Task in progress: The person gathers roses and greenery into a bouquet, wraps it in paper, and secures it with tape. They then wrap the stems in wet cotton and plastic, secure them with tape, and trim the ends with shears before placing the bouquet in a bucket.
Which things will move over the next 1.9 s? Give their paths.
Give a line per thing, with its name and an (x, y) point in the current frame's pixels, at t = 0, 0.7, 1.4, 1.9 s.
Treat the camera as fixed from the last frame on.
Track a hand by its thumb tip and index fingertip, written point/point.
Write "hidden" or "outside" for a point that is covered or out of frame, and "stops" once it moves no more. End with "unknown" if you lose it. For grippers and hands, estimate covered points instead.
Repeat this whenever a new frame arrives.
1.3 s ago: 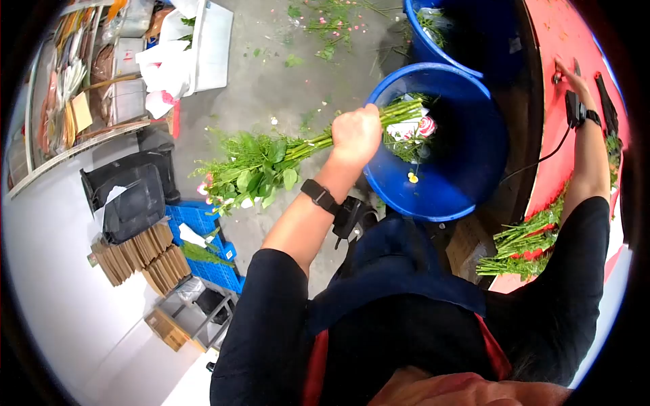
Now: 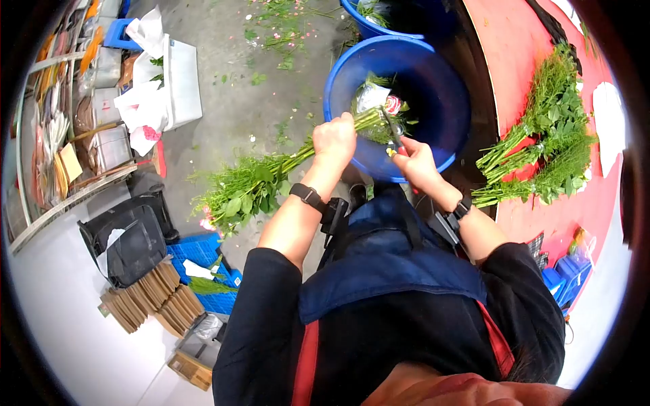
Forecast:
bouquet of roses and greenery: (276, 168) (297, 159) (338, 157) (336, 184)
red-handled shears: (395, 136) (401, 130) (412, 110) hidden
left hand: (351, 129)/(343, 126) (366, 133)/(357, 129) (376, 128)/(363, 133) (375, 165)/(361, 165)
right hand: (394, 159)/(394, 142) (403, 150)/(394, 136) (419, 128)/(418, 114) (504, 52)/(511, 61)

